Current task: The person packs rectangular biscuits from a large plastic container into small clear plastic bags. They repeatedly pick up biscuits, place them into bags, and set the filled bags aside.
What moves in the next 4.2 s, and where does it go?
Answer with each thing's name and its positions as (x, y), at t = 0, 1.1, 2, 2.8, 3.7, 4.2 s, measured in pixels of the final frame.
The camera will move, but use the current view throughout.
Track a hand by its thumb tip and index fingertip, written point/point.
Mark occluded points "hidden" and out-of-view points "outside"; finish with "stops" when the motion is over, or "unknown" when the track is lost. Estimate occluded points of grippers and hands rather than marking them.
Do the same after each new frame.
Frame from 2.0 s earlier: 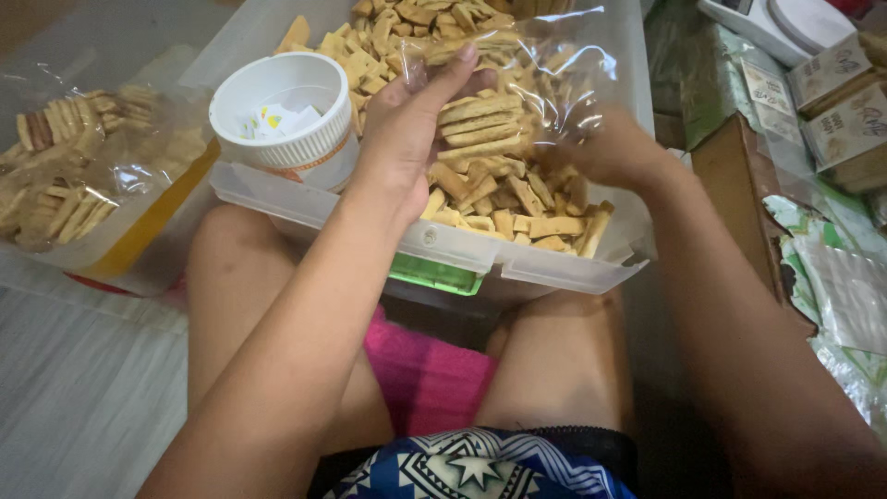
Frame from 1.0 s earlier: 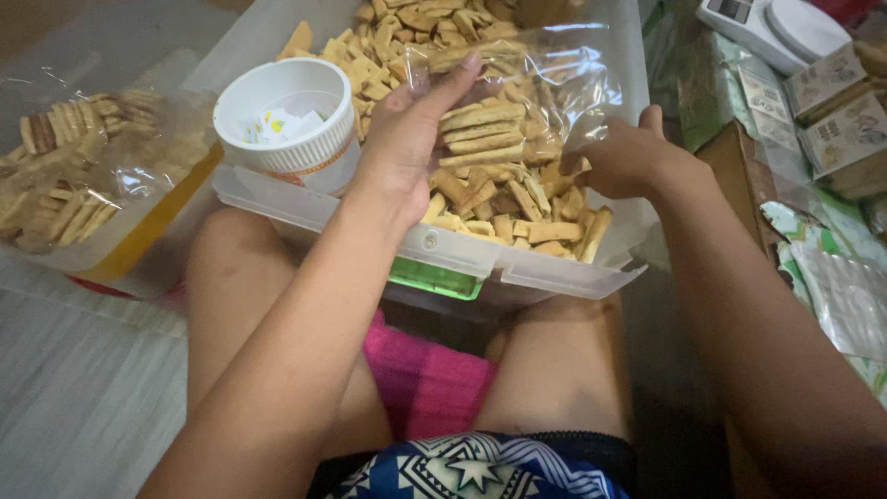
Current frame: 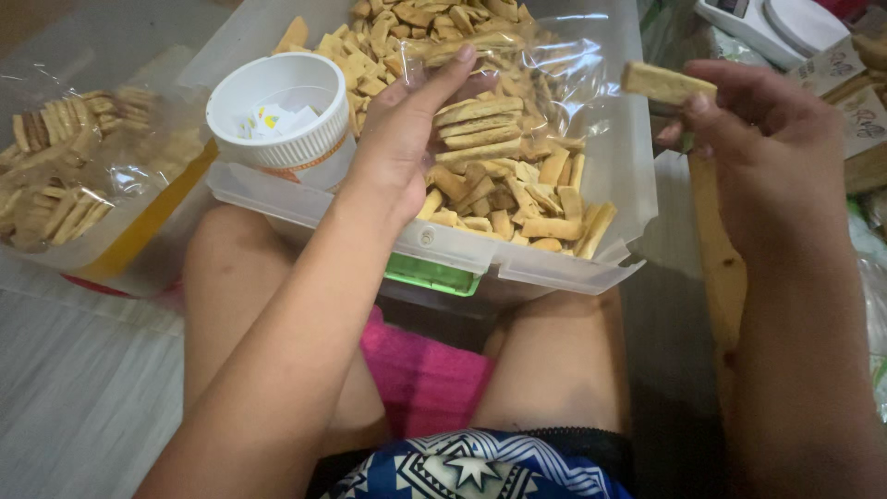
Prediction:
clear plastic bag of stacked biscuits: (496, 100) (510, 129) (483, 89) (498, 99) (501, 103) (508, 106)
rectangular biscuit: (668, 86) (522, 122) hidden hidden hidden hidden
rectangular biscuit: hidden hidden hidden hidden (586, 50) (665, 107)
left hand: (463, 58)/(473, 61) (502, 83)/(512, 86) (452, 57)/(460, 55) (470, 58)/(486, 69) (476, 61)/(488, 75) (479, 65)/(490, 72)
right hand: (694, 104)/(693, 77) (563, 146)/(578, 110) (520, 163)/(530, 135) (551, 153)/(552, 136) (604, 44)/(604, 30) (725, 87)/(689, 104)

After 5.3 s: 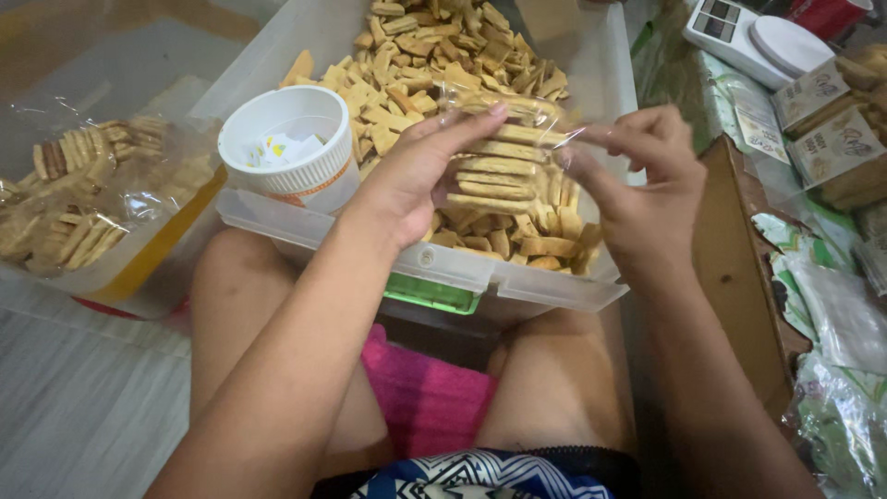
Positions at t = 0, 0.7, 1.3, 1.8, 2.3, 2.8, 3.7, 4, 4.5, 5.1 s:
clear plastic bag of stacked biscuits: (506, 155) (498, 136) (492, 125) (496, 139) (510, 153) (516, 165) (510, 173) (513, 175) (508, 179) (508, 189)
rectangular biscuit: hidden hidden hidden (662, 113) (586, 121) (592, 137) (566, 149) (551, 147) (542, 154) hidden
left hand: (493, 114)/(504, 116) (470, 99)/(479, 106) (460, 91)/(473, 97) (469, 98)/(483, 110) (485, 107)/(503, 123) (498, 113)/(510, 130) (504, 112)/(517, 123) (508, 113)/(525, 125) (503, 116)/(504, 122) (509, 115)/(519, 126)
right hand: (564, 157)/(578, 130) (629, 129)/(637, 105) (519, 119)/(507, 94) (698, 109)/(679, 111) (606, 145)/(620, 113) (606, 161)/(620, 137) (576, 177)/(604, 141) (569, 173)/(583, 144) (570, 186)/(575, 153) (563, 183)/(554, 150)

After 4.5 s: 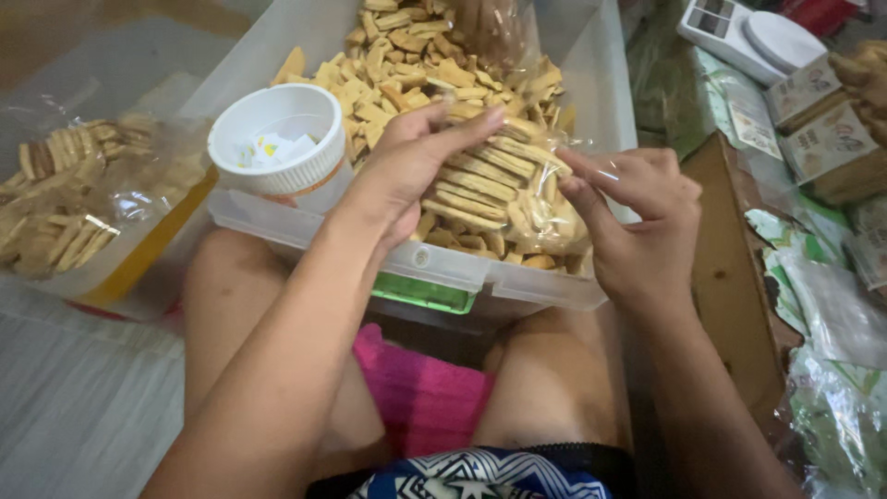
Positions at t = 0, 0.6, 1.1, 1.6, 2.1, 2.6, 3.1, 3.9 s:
clear plastic bag of stacked biscuits: (499, 177) (499, 187) (501, 186) (497, 197) (499, 201) (498, 196) (496, 195) (515, 164)
left hand: (493, 114)/(495, 120) (499, 113)/(510, 124) (503, 117)/(511, 129) (459, 91)/(460, 150) (457, 93)/(461, 146) (454, 97)/(462, 147) (456, 96)/(461, 151) (474, 89)/(513, 131)
right hand: (561, 184)/(565, 152) (554, 181)/(545, 148) (547, 177)/(551, 167) (524, 193)/(519, 155) (505, 185)/(507, 170) (503, 194)/(506, 157) (499, 193)/(506, 157) (557, 142)/(555, 118)

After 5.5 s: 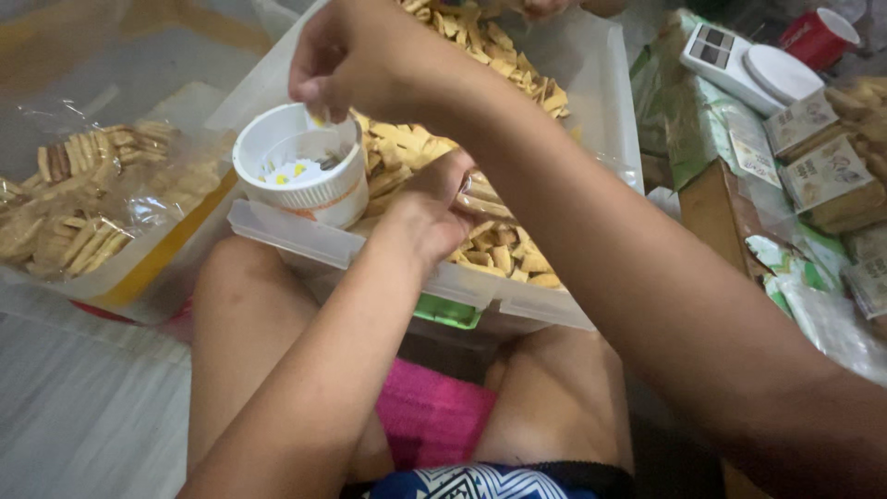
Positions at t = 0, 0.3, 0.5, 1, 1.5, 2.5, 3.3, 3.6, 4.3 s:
clear plastic bag of stacked biscuits: (481, 194) (511, 165) (508, 158) (515, 164) (518, 157) hidden hidden hidden hidden
small white and yellow sachet: (319, 114) (527, 117) (666, 120) (587, 155) (523, 153) hidden hidden hidden hidden
clear plastic bag: hidden hidden hidden hidden hidden hidden hidden (836, 365) (536, 156)
left hand: (481, 141)/(499, 144) (494, 131)/(496, 130) (489, 126)/(490, 127) (493, 126)/(492, 123) (506, 126)/(500, 115) (348, 55)/outside (277, 153)/(258, 118) (356, 130)/(326, 73) (514, 141)/(518, 153)

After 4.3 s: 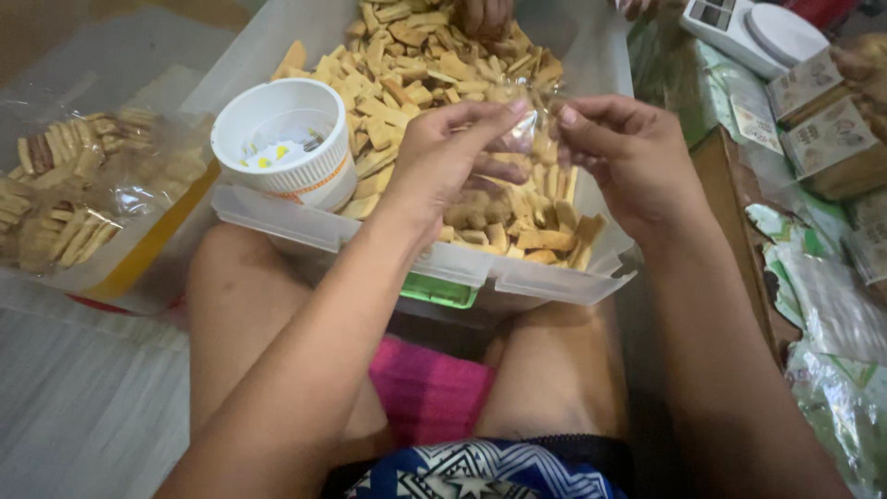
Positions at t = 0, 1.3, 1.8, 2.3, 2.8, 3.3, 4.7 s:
clear plastic bag: (527, 132) (512, 148) (524, 122) (506, 117) (542, 118) (525, 161) (470, 84)
left hand: (503, 117)/(509, 130) (486, 102)/(501, 158) (487, 97)/(512, 145) (504, 106)/(525, 146) (495, 120)/(501, 108) (524, 151)/(525, 145) (439, 76)/(455, 86)
right hand: (570, 121)/(562, 113) (586, 136)/(581, 136) (526, 163)/(529, 130) (557, 152)/(535, 108) (609, 139)/(592, 116) (596, 145)/(574, 144) (530, 169)/(530, 148)

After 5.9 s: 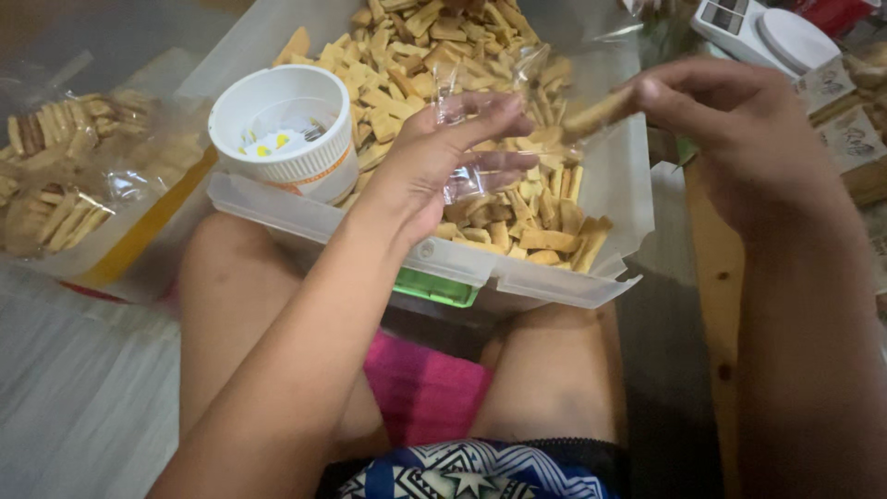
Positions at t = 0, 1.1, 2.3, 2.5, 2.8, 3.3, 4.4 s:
clear plastic bag: (496, 125) (551, 159) (498, 65) (486, 61) (492, 73) (490, 68) (495, 63)
rectangular biscuit: (600, 112) (546, 163) (500, 103) (487, 101) (485, 103) (481, 98) (486, 92)
left hand: (503, 105)/(510, 108) (523, 132)/(534, 125) (473, 97)/(479, 89) (468, 92)/(473, 86) (470, 91)/(475, 86) (468, 87)/(471, 89) (469, 86)/(475, 81)
right hand: (637, 90)/(623, 90) (593, 166)/(587, 148) (566, 117)/(547, 94) (517, 187)/(493, 163) (518, 185)/(502, 151) (537, 201)/(539, 182) (511, 252)/(513, 241)

